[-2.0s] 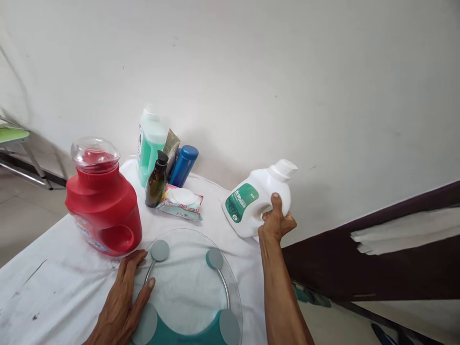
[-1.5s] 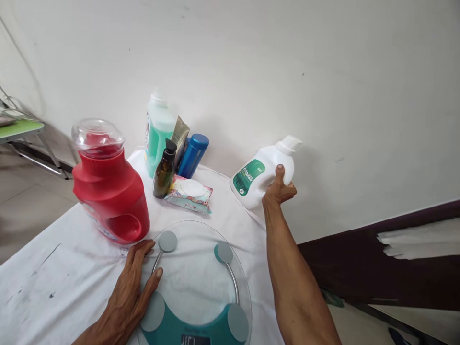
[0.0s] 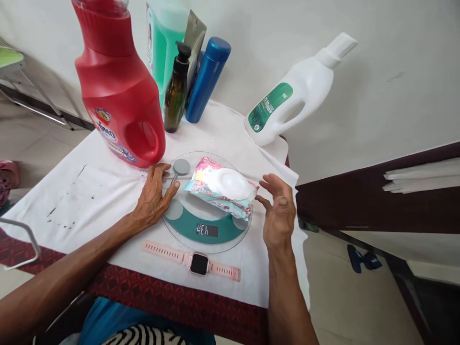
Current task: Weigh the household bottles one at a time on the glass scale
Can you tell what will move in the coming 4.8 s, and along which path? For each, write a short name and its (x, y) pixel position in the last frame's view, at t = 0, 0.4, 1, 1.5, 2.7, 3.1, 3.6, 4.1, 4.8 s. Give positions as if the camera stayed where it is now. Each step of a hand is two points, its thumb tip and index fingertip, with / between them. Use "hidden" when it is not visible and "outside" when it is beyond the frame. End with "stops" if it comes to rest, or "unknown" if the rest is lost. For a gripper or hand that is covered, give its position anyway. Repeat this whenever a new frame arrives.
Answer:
colorful pack of wet wipes: (224, 188) (224, 188) (224, 188) (224, 188) (236, 132) (240, 116) (239, 128) stops
blue plastic bottle: (207, 80) (207, 80) (207, 80) (207, 80) (207, 80) (207, 80) (204, 83) (238, 110) (257, 174)
right hand: (267, 195)/(260, 181) (271, 193)/(255, 199) (257, 194)/(253, 202) (261, 194)/(257, 201) unknown

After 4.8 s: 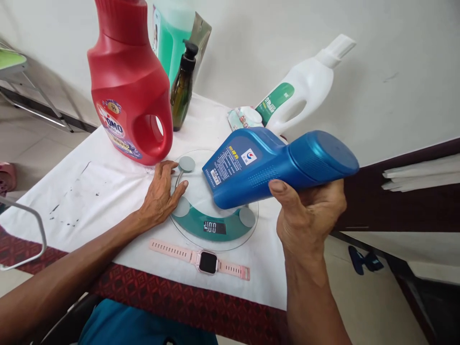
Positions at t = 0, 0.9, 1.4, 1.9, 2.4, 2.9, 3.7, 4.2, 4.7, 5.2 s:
blue plastic bottle: (270, 167) (275, 168) (275, 168) (275, 168) (265, 165) (368, 148) (300, 138) (311, 132) stops
dark olive pump bottle: (182, 89) (182, 89) (182, 89) (182, 89) (182, 89) (182, 89) (182, 89) (182, 89) (193, 89) (246, 160)
right hand: (276, 180)/(298, 155) (287, 196)/(272, 195) (284, 197)/(270, 195) (282, 196)/(269, 195) (252, 175)/(285, 151) (349, 139)/(386, 135) (303, 127)/(324, 137) (218, 80)/(243, 73) (183, 71)/(191, 78) (253, 136)/(252, 134)

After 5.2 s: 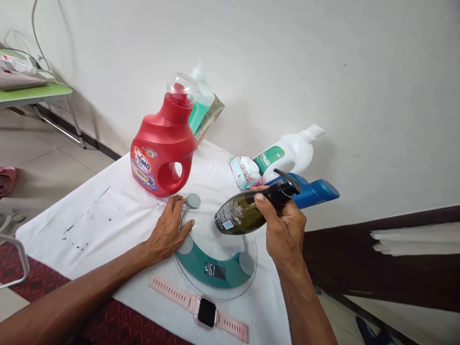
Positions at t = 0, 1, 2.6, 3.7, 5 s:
dark olive pump bottle: (250, 209) (252, 211) (250, 206) (247, 143) (251, 142)
beige squeeze tube: (210, 117) (210, 117) (210, 117) (210, 117) (256, 174)
right hand: (257, 193)/(255, 188) (280, 246)/(271, 242) (266, 185)/(264, 182) (252, 125)/(269, 126) (257, 182)/(266, 199)

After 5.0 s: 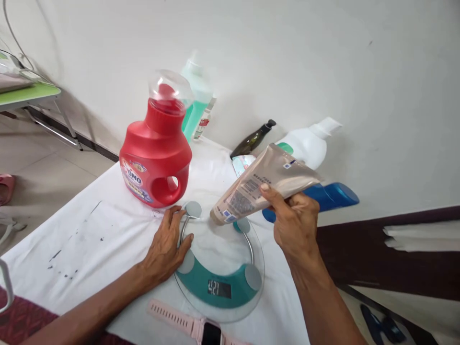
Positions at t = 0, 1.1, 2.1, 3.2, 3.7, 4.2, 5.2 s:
beige squeeze tube: (262, 184) (286, 214) (286, 214) (293, 179) (290, 176) (310, 186) (310, 186)
red OMO detergent jug: (156, 153) (156, 153) (156, 153) (156, 153) (156, 153) (156, 153) (260, 179)
left hand: (188, 232)/(189, 211) (192, 236)/(190, 215) (196, 238)/(193, 213) (192, 233)/(190, 210) (191, 232)/(189, 210) (189, 234)/(188, 211) (188, 234)/(187, 208)
right hand: (264, 195)/(274, 214) (295, 274)/(275, 259) (293, 276)/(270, 264) (282, 183)/(286, 184) (272, 181)/(286, 180) (252, 178)/(271, 165) (292, 201)/(281, 229)

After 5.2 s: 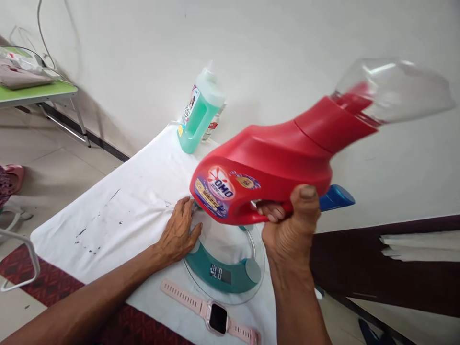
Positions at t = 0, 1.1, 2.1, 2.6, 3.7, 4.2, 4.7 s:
red OMO detergent jug: (273, 168) (305, 221) (305, 221) (305, 221) (398, 263) (336, 235) (325, 227)
right hand: (302, 180)/(290, 210) (299, 263)/(279, 252) (284, 258)/(265, 255) (291, 260)/(271, 251) (454, 296)/(415, 314) (379, 256)/(346, 265) (325, 218)/(351, 218)

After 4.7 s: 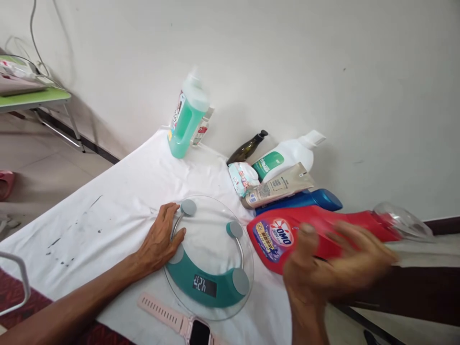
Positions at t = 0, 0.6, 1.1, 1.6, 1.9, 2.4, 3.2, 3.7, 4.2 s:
translucent green detergent jug: (188, 117) (186, 122) (199, 138) (285, 209) (278, 222) (284, 221) stops
right hand: (303, 225)/(330, 225) (182, 114)/(188, 123) (200, 118)/(210, 142) (304, 220)/(308, 253) (294, 245)/(297, 275) (315, 294)/(283, 266) (270, 282)/(256, 268) (266, 278)/(258, 267) (294, 288)/(286, 256)

